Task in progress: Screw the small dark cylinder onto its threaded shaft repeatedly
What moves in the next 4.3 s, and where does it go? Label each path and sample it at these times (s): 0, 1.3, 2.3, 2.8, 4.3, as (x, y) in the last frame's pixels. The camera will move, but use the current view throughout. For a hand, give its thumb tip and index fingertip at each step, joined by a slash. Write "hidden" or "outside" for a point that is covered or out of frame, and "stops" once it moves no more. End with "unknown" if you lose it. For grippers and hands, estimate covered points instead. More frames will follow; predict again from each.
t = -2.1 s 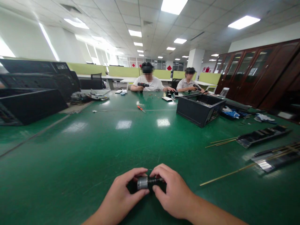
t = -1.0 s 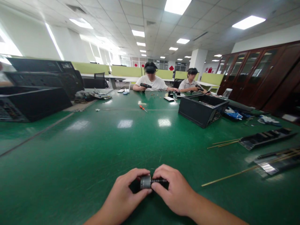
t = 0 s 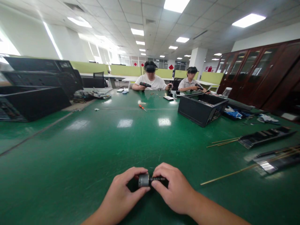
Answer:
small dark and silver cylinder with threaded shaft: (147, 181) (146, 180) (145, 179) (144, 177) (141, 176)
left hand: (146, 186)/(148, 174) (145, 185)/(146, 175) (144, 182)/(144, 173) (143, 182)/(142, 173) (140, 181)/(139, 171)
right hand: (154, 183)/(153, 183) (155, 182)/(154, 182) (156, 179)/(154, 179) (156, 179)/(154, 180) (158, 175)/(157, 177)

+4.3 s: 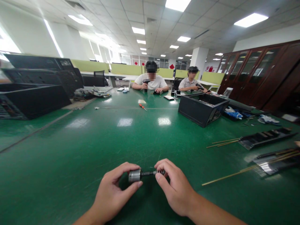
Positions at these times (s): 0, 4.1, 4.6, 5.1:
right hand: (158, 174)/(156, 176) outside/(132, 217) outside/(132, 216) (148, 201)/(145, 173)

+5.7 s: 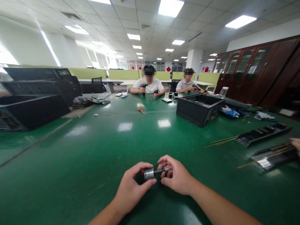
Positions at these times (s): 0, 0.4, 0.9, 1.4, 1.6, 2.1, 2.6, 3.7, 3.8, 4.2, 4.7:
left hand: (153, 179)/(152, 170) (155, 179)/(155, 169) (155, 179)/(154, 169) (155, 180)/(155, 169) (155, 180)/(155, 169) (155, 179)/(155, 169) (155, 178)/(154, 168) (154, 176)/(153, 166) (154, 176)/(152, 166) (152, 173)/(151, 164) (152, 172)/(150, 163)
right hand: (163, 183)/(158, 166) (163, 179)/(157, 170) (158, 176)/(156, 176) (159, 177)/(157, 178) (159, 177)/(157, 179) (159, 177)/(158, 178) (160, 176)/(159, 178) (159, 173)/(159, 174) stops

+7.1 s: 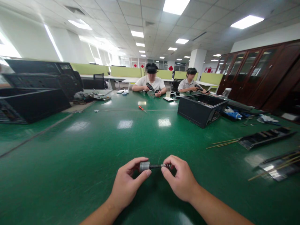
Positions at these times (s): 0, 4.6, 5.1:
right hand: (164, 168)/(164, 171) outside/(138, 215) outside/(138, 214)

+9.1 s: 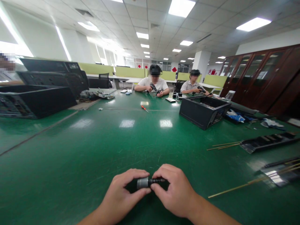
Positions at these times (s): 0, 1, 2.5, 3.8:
small dark and silver cylinder with threaded shaft: (146, 182) (145, 180) (144, 179) (142, 177)
left hand: (148, 188)/(148, 178) (147, 186)/(146, 175) (145, 183)/(144, 173) (143, 182)/(142, 172)

